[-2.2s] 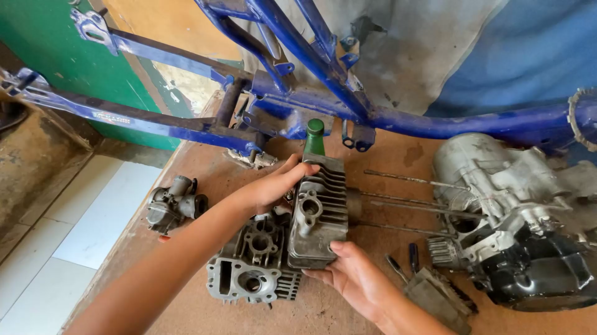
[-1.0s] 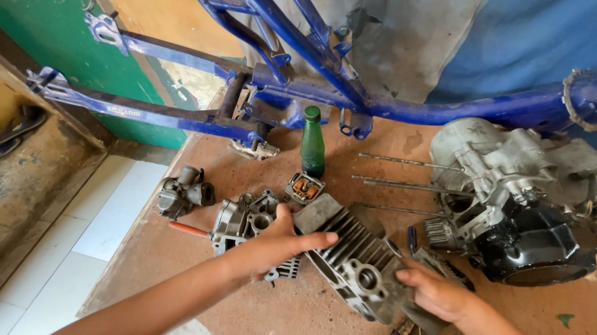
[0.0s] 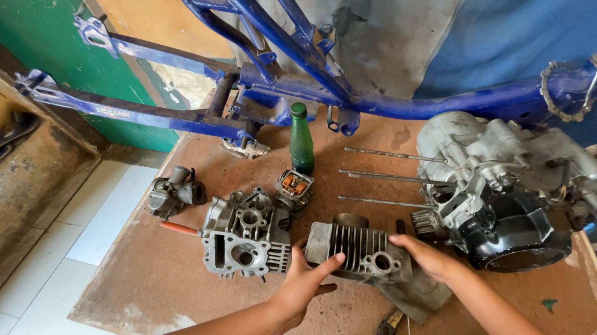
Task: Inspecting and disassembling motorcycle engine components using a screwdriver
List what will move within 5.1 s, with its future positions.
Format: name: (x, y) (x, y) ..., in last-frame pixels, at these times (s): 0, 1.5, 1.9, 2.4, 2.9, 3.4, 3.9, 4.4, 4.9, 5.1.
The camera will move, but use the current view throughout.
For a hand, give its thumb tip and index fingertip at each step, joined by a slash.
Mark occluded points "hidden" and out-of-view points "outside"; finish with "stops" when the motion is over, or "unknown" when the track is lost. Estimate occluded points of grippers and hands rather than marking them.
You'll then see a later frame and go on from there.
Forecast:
finned metal cylinder block: (358, 250) (370, 241) (367, 234) (367, 234) (364, 233) (366, 232) (360, 243) (360, 248) (364, 246) (361, 239)
olive-grey rag: (418, 291) (418, 291) (414, 281) (428, 280) (466, 323) (476, 312) stops
left hand: (340, 257)/(317, 246) (336, 254)/(344, 209) (332, 245)/(338, 215) (325, 242)/(333, 209) (342, 243)/(330, 206) (339, 245)/(343, 203) (342, 261)/(343, 216) (327, 282)/(334, 224) (323, 264)/(322, 233) (315, 242)/(332, 227)
right hand: (395, 238)/(383, 242) (422, 253)/(422, 230) (413, 276)/(415, 253) (436, 273)/(430, 263) (444, 285)/(439, 273) (395, 252)/(413, 219) (389, 274)/(411, 250) (406, 247)/(400, 229) (392, 272)/(397, 220) (386, 268)/(396, 218)

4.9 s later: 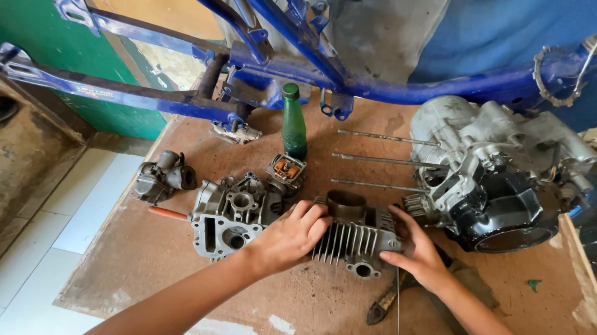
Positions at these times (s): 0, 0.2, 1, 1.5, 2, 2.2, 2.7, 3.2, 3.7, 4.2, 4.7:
blue-handled screwdriver: (398, 274) (398, 274) (398, 274) (398, 274) (398, 274) (383, 261) (355, 228) (376, 255) (311, 196) (296, 115) (314, 110)
left hand: (314, 252)/(313, 221) (306, 230)/(323, 214) (294, 244)/(323, 231) (308, 246)/(319, 243) (312, 216)/(318, 204) (321, 213)/(325, 197) (326, 202)/(331, 187) (330, 195)/(337, 183) (332, 185)/(343, 173) (345, 187)/(368, 171) (322, 212)/(292, 193)
right hand: (381, 259)/(387, 208) (376, 256)/(387, 206) (371, 262)/(381, 210) (376, 268)/(384, 216) (411, 259)/(408, 224) (410, 258)/(406, 218) (409, 255)/(407, 209) (423, 271)/(423, 223) (401, 232)/(409, 176) (392, 175)/(416, 90) (375, 194)/(372, 166)

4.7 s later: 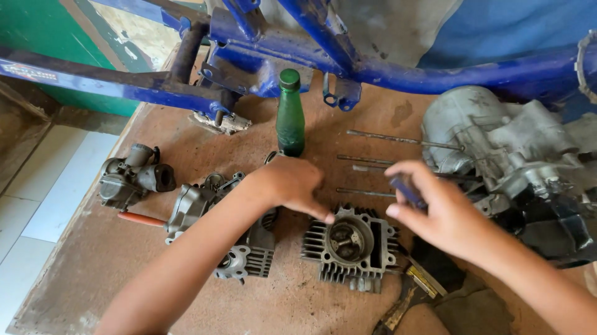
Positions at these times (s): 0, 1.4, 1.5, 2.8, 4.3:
blue-handled screwdriver: (407, 197) hidden hidden (358, 173) (383, 219)
left hand: (328, 224)/(291, 201) (349, 236)/(353, 219) (367, 227)/(387, 205) (399, 232)/(414, 234) (380, 256)/(387, 250)
right hand: (394, 206)/(390, 171) (420, 207)/(406, 204) (431, 197)/(416, 184) (490, 176)/(468, 141) (417, 255)/(426, 227)

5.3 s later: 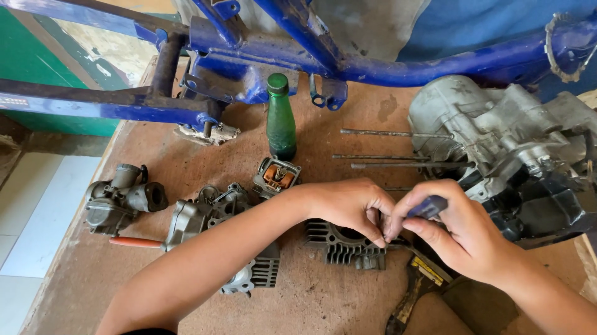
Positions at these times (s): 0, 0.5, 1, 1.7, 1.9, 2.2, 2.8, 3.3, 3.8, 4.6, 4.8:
blue-handled screwdriver: (410, 216) (403, 235) (400, 244) (412, 236) (410, 239) (398, 259) (405, 256) (428, 239) (433, 255) (383, 232) (383, 230)
left hand: (378, 248)/(385, 243) (373, 254)/(385, 245) (374, 260)/(386, 251) (377, 254)/(392, 249) (376, 253)/(389, 248) (366, 262)/(383, 254) (368, 262)/(382, 253) (380, 253)/(388, 248) (380, 256)/(392, 249) (363, 234)/(393, 228) (365, 235)/(383, 225)
right hand: (408, 226)/(412, 199) (400, 250)/(402, 222) (393, 261)/(396, 235) (409, 250)/(415, 220) (407, 252)/(417, 224) (388, 281)/(393, 251) (397, 276)/(405, 244) (435, 250)/(446, 220) (434, 275)/(443, 245) (377, 248)/(380, 217) (371, 244)/(377, 202)

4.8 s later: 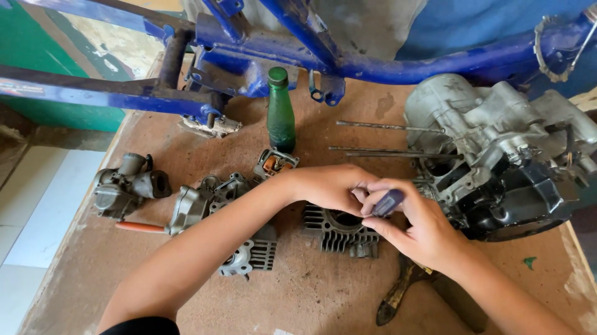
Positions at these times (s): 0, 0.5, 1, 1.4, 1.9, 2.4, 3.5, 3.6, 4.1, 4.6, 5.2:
blue-handled screwdriver: (378, 210) (384, 205) (390, 172) (401, 172) (408, 150) (403, 169) (400, 209) (400, 209) (420, 268) (421, 267) (410, 275)
left hand: (362, 218)/(378, 209) (394, 206)/(413, 163) (409, 162)/(432, 114) (419, 162)/(447, 135) (433, 114)/(449, 90) (422, 162)/(437, 131) (396, 214)/(413, 199) (397, 214)/(409, 198) (412, 185)/(430, 175) (388, 112)/(392, 100) (370, 195)/(384, 178)
right hand: (367, 224)/(373, 185) (370, 214)/(378, 201) (365, 230)/(364, 221) (363, 232)/(364, 220) (364, 232)/(368, 217) (360, 231)/(365, 218) (356, 236)/(360, 225) (359, 236)/(364, 226) (364, 242)/(370, 240) (367, 241)/(375, 239) (363, 249)/(368, 246)

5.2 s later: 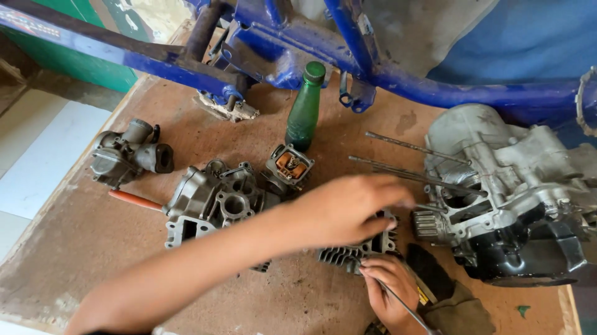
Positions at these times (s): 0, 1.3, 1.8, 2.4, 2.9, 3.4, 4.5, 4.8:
finned metal cylinder block: (356, 246) (352, 232) stops
blue-handled screwdriver: (407, 307) (396, 300) (395, 310) (394, 308) (385, 287) (394, 286) (392, 313) (396, 311)
left hand: (387, 221)/(406, 206) (321, 241)/(357, 203) (322, 240)/(355, 208) (322, 240)/(353, 213) (323, 239)/(354, 214) (322, 239)/(355, 204) (322, 238)/(353, 207) (322, 239)/(354, 209)
right hand: (361, 271)/(367, 269) (353, 265)/(359, 264) (353, 268)/(354, 265) (354, 268)/(353, 267) (350, 267)/(347, 256) (348, 272)/(347, 264) (359, 285)/(364, 288) (365, 284)/(369, 287)

